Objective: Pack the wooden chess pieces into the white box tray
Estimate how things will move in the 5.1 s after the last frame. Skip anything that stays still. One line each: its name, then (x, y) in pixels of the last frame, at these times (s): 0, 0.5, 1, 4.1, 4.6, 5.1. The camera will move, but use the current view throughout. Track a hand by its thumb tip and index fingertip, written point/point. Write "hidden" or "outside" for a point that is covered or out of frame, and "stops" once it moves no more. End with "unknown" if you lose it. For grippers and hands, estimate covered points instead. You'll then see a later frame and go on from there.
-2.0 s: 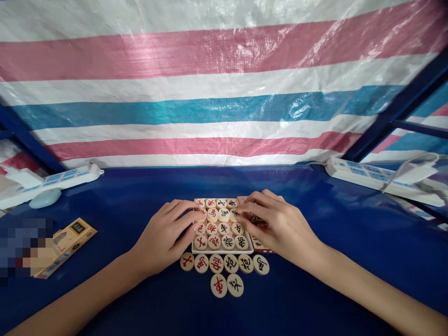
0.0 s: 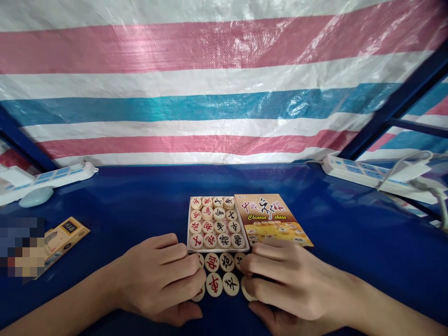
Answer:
wooden piece with red 馬: (207, 213) (207, 213) (207, 213) hidden hidden (179, 281)
wooden piece with black 馬: (219, 214) (219, 214) (219, 214) hidden hidden (266, 283)
left hand: (200, 309)/(204, 279) (201, 308)/(196, 274) (189, 221)/(203, 208) unknown
right hand: (256, 296)/(255, 297) (256, 299)/(256, 283) (246, 230)/(232, 212) unknown

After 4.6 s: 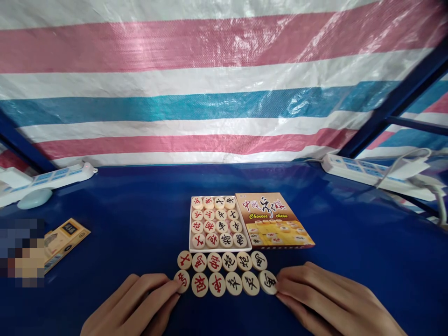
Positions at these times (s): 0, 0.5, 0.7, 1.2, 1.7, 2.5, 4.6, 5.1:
wooden piece with black 車: (230, 202) (230, 202) (230, 202) hidden hidden (229, 214) (239, 310) (240, 311)

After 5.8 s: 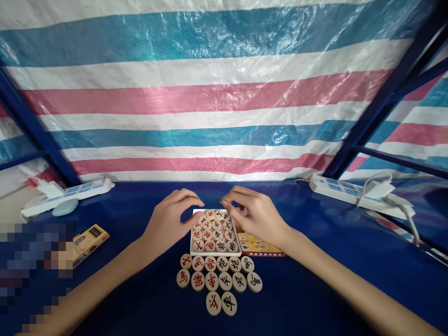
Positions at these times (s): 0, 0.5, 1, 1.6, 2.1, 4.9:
wooden piece with red 車: (210, 215) (211, 215) (211, 215) (212, 216) (212, 218) (198, 311)
wooden piece with black 士: (219, 215) (219, 217) (218, 216) (220, 220) (221, 224) (248, 310)
left hand: (199, 211)/(205, 208) (202, 225)/(214, 220) (203, 229)/(217, 220) (205, 226)/(217, 222) (207, 222)/(218, 214) (184, 230)/(188, 237)
right hand: (231, 205)/(225, 208) (227, 222)/(225, 225) (223, 223)/(216, 215) (218, 241)/(214, 236) (224, 228)/(223, 224) (252, 239)/(241, 236)

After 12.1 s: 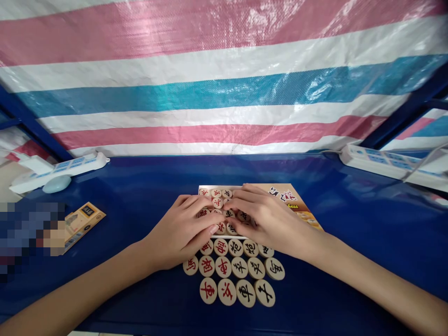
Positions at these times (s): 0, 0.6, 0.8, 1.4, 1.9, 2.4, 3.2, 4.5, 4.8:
wooden piece with red 相: hidden (216, 215) (218, 214) (217, 215) (216, 225) (221, 247) (219, 248) (220, 249) (222, 245)
wooden piece with black 卒: (229, 214) (229, 213) (230, 213) (228, 212) (231, 215) (234, 247) (235, 248) (238, 246) (238, 246)
left hand: (212, 225)/(226, 221) (210, 222)/(225, 219) (211, 221)/(224, 219) (215, 219)/(224, 216) (213, 225)/(219, 222) (218, 240)/(225, 242) (220, 259)/(222, 239) (222, 259)/(225, 243) (221, 257)/(226, 243)
right hand: (233, 220)/(226, 215) (231, 219)/(225, 212) (232, 218)/(224, 212) (232, 218)/(224, 208) (238, 225)/(227, 211) (246, 262)/(235, 257) (247, 258)/(235, 252) (255, 219)/(244, 209) (249, 250)/(237, 235)

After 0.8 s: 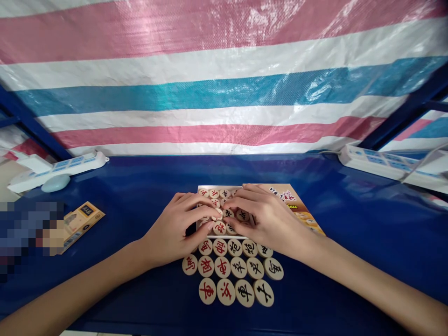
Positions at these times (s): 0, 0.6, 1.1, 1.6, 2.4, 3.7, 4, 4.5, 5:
wooden piece with red 相: (218, 214) (216, 215) (215, 224) (220, 247) (219, 248) (219, 249) (221, 245) (222, 248) (221, 250)
wooden piece with black 卒: (229, 213) (227, 212) (230, 215) (233, 247) (234, 248) (237, 246) (237, 246) (237, 248) hidden
left hand: (210, 221)/(223, 219) (214, 219)/(224, 216) (212, 225)/(218, 222) (217, 240)/(224, 242) (219, 259)/(222, 239) (221, 259)/(224, 242) (220, 257)/(225, 243) (218, 253)/(224, 248) (207, 233)/(218, 231)
right hand: (231, 218)/(223, 212) (231, 218)/(223, 208) (237, 225)/(226, 211) (245, 262)/(234, 257) (246, 258)/(235, 252) (254, 219)/(243, 209) (248, 250)/(236, 235) (245, 267)/(238, 254) (236, 320)/(236, 303)

